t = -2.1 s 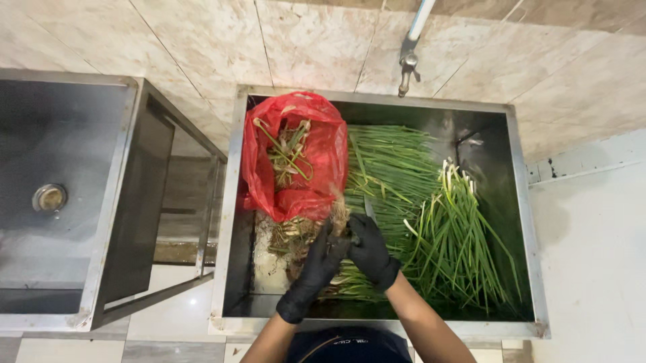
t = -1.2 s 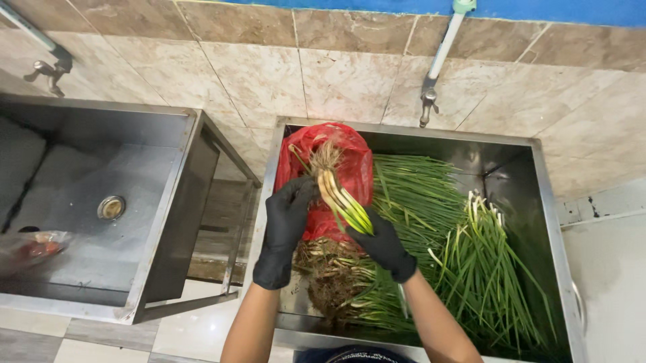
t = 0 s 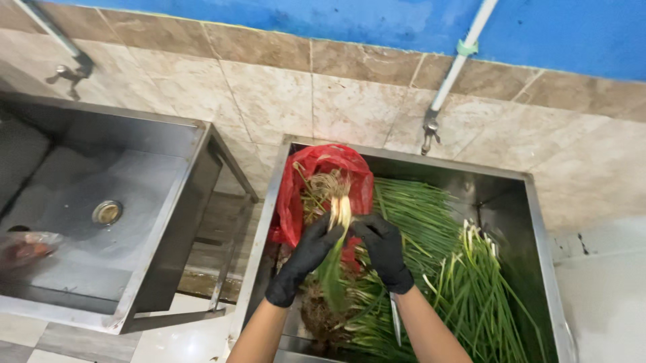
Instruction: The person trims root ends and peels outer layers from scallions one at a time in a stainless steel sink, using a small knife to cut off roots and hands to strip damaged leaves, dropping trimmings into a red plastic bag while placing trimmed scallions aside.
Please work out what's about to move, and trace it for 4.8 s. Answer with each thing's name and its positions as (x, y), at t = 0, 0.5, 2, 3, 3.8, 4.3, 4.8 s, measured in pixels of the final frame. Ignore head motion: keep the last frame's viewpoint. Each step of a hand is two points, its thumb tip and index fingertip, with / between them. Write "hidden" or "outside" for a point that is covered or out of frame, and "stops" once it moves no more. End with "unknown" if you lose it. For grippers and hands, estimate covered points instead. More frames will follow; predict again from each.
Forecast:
bunch of scallions: (337, 234) (281, 257) (279, 263) (282, 270) (306, 246) (298, 255) (304, 263)
steel knife: (395, 315) (395, 315) (395, 315) (409, 289) (314, 233) (371, 226) (378, 290)
left hand: (345, 234)/(348, 219) (296, 251)/(291, 231) (287, 255)/(284, 237) (279, 246)/(279, 233) (324, 236)/(322, 236) (315, 240)/(314, 241) (309, 228)/(310, 242)
right hand: (357, 226)/(355, 223) (380, 167)/(381, 178) (367, 185)/(366, 181) (397, 302)/(402, 310) (335, 242)/(347, 245) (385, 247)/(389, 249) (376, 301)/(381, 302)

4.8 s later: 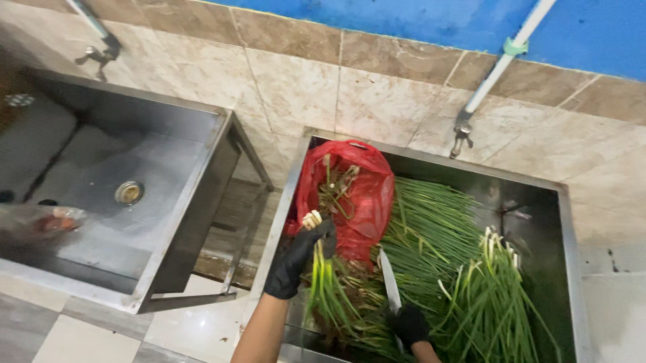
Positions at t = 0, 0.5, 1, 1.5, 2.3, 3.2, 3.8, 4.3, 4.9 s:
bunch of scallions: (320, 260) (336, 224) (335, 242) (307, 231) (333, 217) (307, 240) (313, 242) (302, 253) (311, 254)
single scallion: hidden hidden hidden (362, 209) (363, 202) (329, 209) (340, 220) (317, 224) (331, 227)
left hand: (327, 224)/(327, 238) (343, 203)/(351, 191) (355, 230)/(361, 229) (325, 209)/(327, 205) (361, 198)/(355, 198) (326, 214)/(328, 218) (338, 228)/(336, 223) (314, 225)/(315, 229) (334, 233)/(323, 241)
right hand: (389, 302)/(393, 303) (328, 241)/(329, 213) (353, 221)/(354, 218) (370, 186)/(360, 176) (368, 167)/(358, 159) (358, 198)/(361, 184) (355, 206)/(354, 202) (381, 145)/(376, 148) (339, 226)/(336, 224)

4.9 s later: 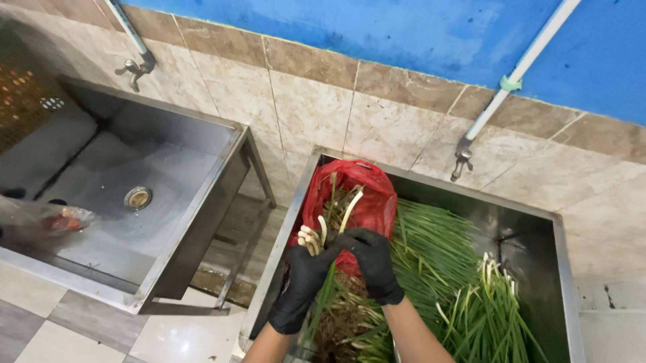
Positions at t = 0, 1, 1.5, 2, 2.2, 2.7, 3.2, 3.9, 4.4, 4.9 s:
bunch of scallions: (316, 264) (308, 267) (333, 271) (321, 283) (318, 269) (327, 249) (287, 245) (341, 248) (276, 246) (346, 219)
single scallion: (337, 240) (324, 247) (354, 255) (341, 259) (330, 244) (359, 219) (530, 237) hidden hidden hidden
single scallion: hidden hidden hidden hidden hidden hidden hidden hidden (421, 189) (384, 193)
left hand: (339, 245)/(328, 252) (322, 244)/(322, 244) (351, 252)/(353, 253) (332, 263)/(342, 262) (322, 245)/(330, 242) (341, 220)/(340, 218) (295, 220)/(302, 220) (345, 221)/(359, 213) (298, 219)/(306, 218) (380, 203)/(383, 197)
right hand: (345, 239)/(342, 237) (358, 209)/(366, 183) (362, 236)/(359, 235) (403, 178)/(394, 188) (362, 194)/(370, 188) (361, 209)/(355, 208) (544, 228)/(531, 222) (350, 236)/(347, 231) (430, 176)/(427, 176) (388, 178)/(388, 181)

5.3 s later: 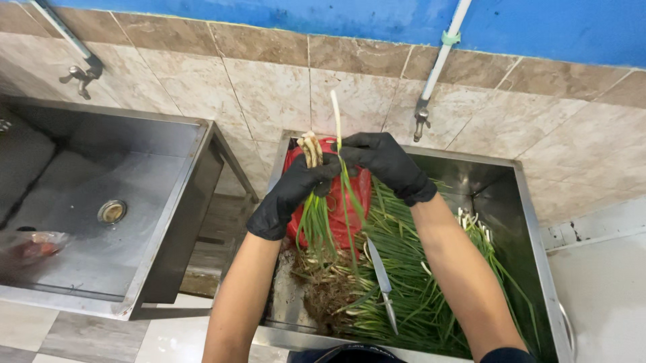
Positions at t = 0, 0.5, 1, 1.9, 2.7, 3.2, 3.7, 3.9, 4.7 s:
bunch of scallions: (314, 190) (316, 191) (309, 192) (297, 197) (332, 216) (335, 211) (272, 204) (247, 207) (293, 205)
single scallion: (341, 161) (342, 162) (340, 167) (351, 209) hidden hidden hidden hidden hidden
single scallion: hidden hidden hidden hidden hidden hidden (381, 178) (397, 171) (324, 187)
left hand: (339, 165)/(343, 168) (337, 165)/(336, 168) (338, 176)/(338, 173) (297, 156)/(298, 161) (333, 184)/(348, 185) (331, 191)/(339, 185) (262, 178)/(267, 182) (254, 178)/(253, 181) (323, 195)/(318, 193)
right hand: (346, 154)/(339, 153) (347, 150)/(338, 150) (348, 165)/(346, 164) (369, 235)/(364, 237) (330, 204)/(333, 192) (338, 194)/(332, 191) (405, 151)/(396, 147) (414, 141)/(401, 133) (364, 167)/(360, 167)

